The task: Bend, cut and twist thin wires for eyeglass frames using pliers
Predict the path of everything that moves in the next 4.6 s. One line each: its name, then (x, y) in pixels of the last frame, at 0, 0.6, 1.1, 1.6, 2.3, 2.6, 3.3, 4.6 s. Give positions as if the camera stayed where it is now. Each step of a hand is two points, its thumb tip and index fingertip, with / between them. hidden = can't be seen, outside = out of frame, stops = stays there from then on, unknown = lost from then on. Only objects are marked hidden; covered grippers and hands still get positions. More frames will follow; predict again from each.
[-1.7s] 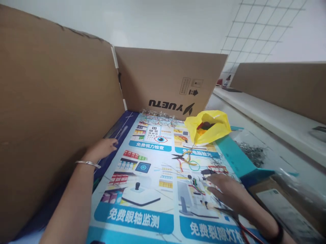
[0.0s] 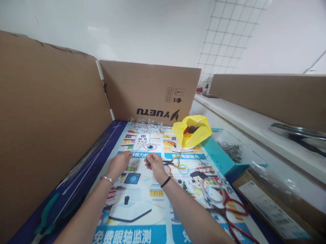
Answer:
thin silver wire: (139, 158) (144, 158) (142, 151) (140, 153) (140, 154) (141, 154) (142, 156) (147, 161)
left hand: (131, 156)/(132, 156) (134, 160)/(138, 159) (129, 158)/(133, 157) (127, 158)/(132, 157) (125, 158)/(130, 157) (126, 158)/(132, 155) (135, 156)/(135, 157) (142, 157)/(140, 159)
right hand: (147, 155)/(147, 160) (153, 150)/(152, 153) (152, 155)/(150, 152) (151, 159)/(150, 159) (152, 159)/(151, 158) (153, 158)/(149, 157) (150, 157)/(150, 157) (152, 153)/(153, 154)

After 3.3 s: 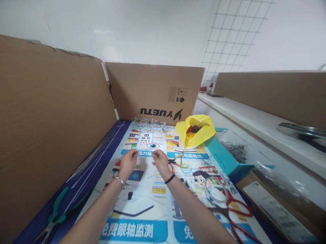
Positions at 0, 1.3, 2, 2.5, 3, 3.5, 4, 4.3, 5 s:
yellow-handled needle-nose pliers: (176, 162) (176, 162) (176, 162) (176, 162) (176, 162) (174, 161) (171, 149) (157, 154) (154, 159)
thin silver wire: (145, 154) (150, 159) (154, 153) (159, 157) (156, 163) (152, 162) (151, 157) (146, 153) (143, 154)
left hand: (138, 154)/(138, 155) (145, 155)/(143, 157) (143, 160)/(150, 156) (150, 171)/(159, 170) (148, 165)/(153, 164) (151, 162)/(151, 163) (148, 158)/(150, 157) (144, 154)/(146, 152) (143, 155)/(146, 155)
right hand: (153, 155)/(152, 155) (154, 152)/(155, 153) (158, 153)/(158, 152) (160, 150)/(161, 151) (172, 157)/(170, 155) (176, 165)/(173, 158) (172, 152)/(171, 148) (154, 156)/(155, 154) (152, 162)/(152, 157)

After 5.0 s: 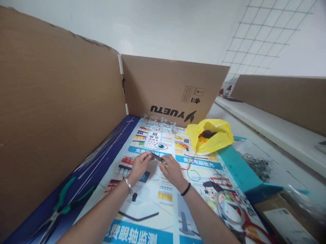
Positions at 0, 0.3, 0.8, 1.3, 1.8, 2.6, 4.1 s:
yellow-handled needle-nose pliers: (163, 161) (163, 161) (163, 161) (162, 162) (162, 165) (163, 164) (176, 163)
thin silver wire: (151, 155) (152, 154) (152, 154) (152, 154) (153, 155) (154, 156) (185, 175)
left hand: (152, 156)/(154, 155) (152, 156)/(154, 156) (152, 156)/(154, 155) (149, 156)/(153, 156) (149, 158)/(155, 156) (152, 158)/(156, 157) (173, 177)/(175, 175)
right hand: (160, 164)/(160, 159) (160, 163)/(161, 159) (161, 163)/(161, 160) (161, 162)/(160, 167) (162, 163)/(160, 171) (163, 164)/(162, 170) (194, 165)/(190, 168)

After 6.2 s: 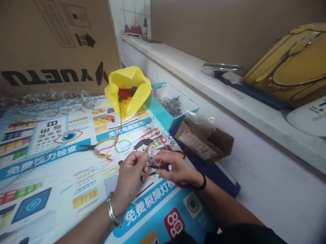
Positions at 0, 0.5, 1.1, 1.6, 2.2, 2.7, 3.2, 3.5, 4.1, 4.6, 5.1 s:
thin silver wire: (150, 161) (151, 162) (143, 154) (144, 152) stops
left hand: (147, 155)/(147, 161) (150, 157)/(150, 164) (140, 150)/(142, 149) (139, 149)/(141, 149) (141, 150)/(143, 150) stops
right hand: (157, 171)/(153, 164) (155, 162)/(155, 164) (162, 149)/(159, 152) (162, 149)/(160, 152) (162, 148)/(161, 153) (162, 148)/(162, 154) (161, 148)/(160, 152) stops

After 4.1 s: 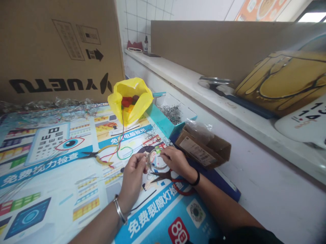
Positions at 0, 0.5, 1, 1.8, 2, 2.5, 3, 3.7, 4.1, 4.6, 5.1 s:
thin silver wire: (149, 159) (149, 159) (149, 159) (149, 159) (149, 160) (150, 164) stops
left hand: (145, 156)/(146, 157) (145, 157)/(146, 157) (145, 157)/(146, 157) (146, 157)/(147, 157) (146, 158)/(147, 157) (151, 160)/(149, 154) stops

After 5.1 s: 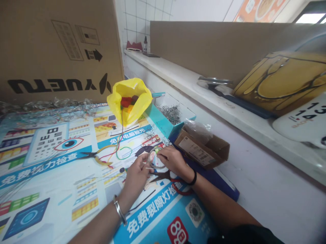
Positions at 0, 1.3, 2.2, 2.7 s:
left hand: (150, 162)/(149, 155) (150, 162)/(149, 155) (153, 162)/(153, 162) (152, 162)/(154, 169)
right hand: (159, 155)/(158, 158) (157, 155)/(156, 157) (155, 161)/(154, 161) (156, 164)/(153, 163)

